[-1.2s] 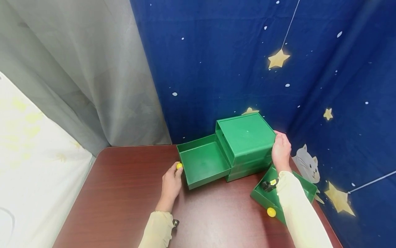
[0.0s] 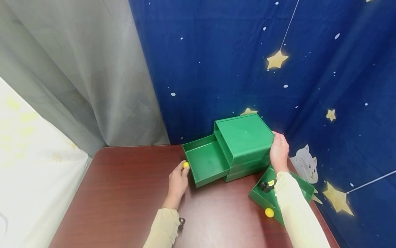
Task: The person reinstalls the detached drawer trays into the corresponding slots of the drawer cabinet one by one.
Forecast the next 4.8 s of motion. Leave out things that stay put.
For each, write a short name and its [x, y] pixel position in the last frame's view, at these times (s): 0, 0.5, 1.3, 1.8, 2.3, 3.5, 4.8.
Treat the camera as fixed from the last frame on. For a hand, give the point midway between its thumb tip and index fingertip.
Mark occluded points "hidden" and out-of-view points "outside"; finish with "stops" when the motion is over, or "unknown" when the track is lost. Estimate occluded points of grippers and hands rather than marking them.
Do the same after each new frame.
green drawer tray with yellow knob: [207, 161] [209, 160] [210, 160] [213, 159] [213, 158] [217, 158] [222, 156]
left hand: [183, 164] [186, 160] [189, 159] [193, 157] [194, 157] [203, 154] [214, 151]

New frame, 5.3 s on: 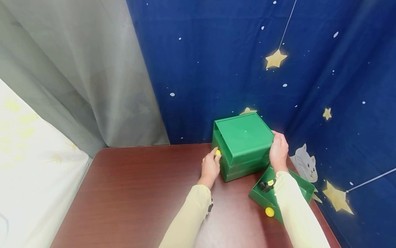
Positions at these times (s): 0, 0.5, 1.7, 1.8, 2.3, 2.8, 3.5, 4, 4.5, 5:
green drawer cabinet: [243, 145] [243, 145] [243, 145] [243, 145] [238, 147] [234, 148] [224, 151] [218, 154] stops
green drawer tray with yellow knob: [222, 156] [222, 155] [208, 174] stops
left hand: [215, 151] [216, 151] [209, 155] [206, 154] [193, 154] [188, 152] [181, 145] [184, 135] [189, 132] [193, 134]
right hand: [272, 132] [272, 132] [273, 132] [273, 133] [267, 132] [263, 134] [251, 129] [242, 128] [238, 128] [238, 128]

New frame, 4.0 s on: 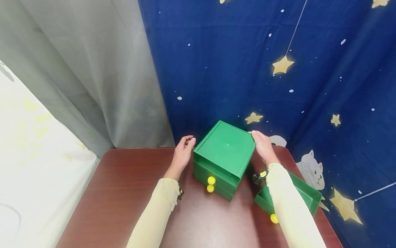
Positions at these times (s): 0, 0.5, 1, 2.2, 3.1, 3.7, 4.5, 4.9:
green drawer cabinet: [223, 157] [221, 158] [221, 159] [218, 154] [213, 153] [207, 152] [204, 153] [203, 153]
green drawer tray with yellow knob: [301, 195] [301, 195] [301, 195] [301, 195] [301, 195] [287, 200] [287, 198] [285, 195]
left hand: [190, 138] [196, 135] [199, 137] [193, 137] [184, 140] [178, 143] [176, 145] [172, 138]
right hand: [248, 131] [244, 131] [244, 131] [257, 153] [262, 197] [265, 216] [269, 220] [271, 217]

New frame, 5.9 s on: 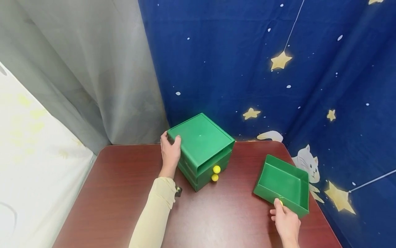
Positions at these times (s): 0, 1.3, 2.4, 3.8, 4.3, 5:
green drawer tray with yellow knob: [283, 185] [268, 170] [260, 163] [248, 167] [244, 169] [240, 167]
left hand: [169, 133] [163, 142] stops
right hand: [272, 205] [271, 190] [275, 183] [270, 187] [266, 186] [261, 184]

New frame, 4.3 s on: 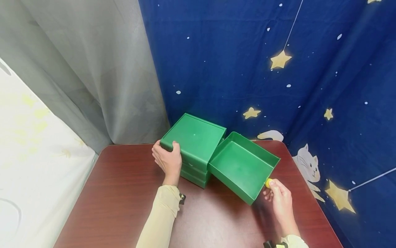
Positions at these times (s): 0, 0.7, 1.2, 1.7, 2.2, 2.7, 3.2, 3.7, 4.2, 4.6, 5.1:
green drawer tray with yellow knob: [243, 167] [239, 165] [239, 164] [238, 163] [235, 162] [234, 160] [233, 160] [232, 159] [231, 158] [230, 158] [227, 156]
right hand: [266, 185] [261, 182] [260, 180] [259, 179] [256, 174] [253, 173] [250, 171] [248, 171] [246, 169] [243, 167] [239, 164]

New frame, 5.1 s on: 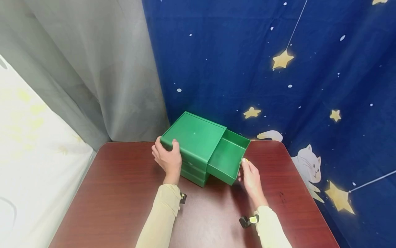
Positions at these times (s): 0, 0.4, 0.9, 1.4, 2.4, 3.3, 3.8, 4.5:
green drawer tray with yellow knob: [227, 156] [226, 155] [224, 154] [222, 153] [220, 151] [219, 151] stops
right hand: [238, 164] [237, 161] [231, 158] [227, 156] [222, 156] [218, 152] [215, 152] [213, 151]

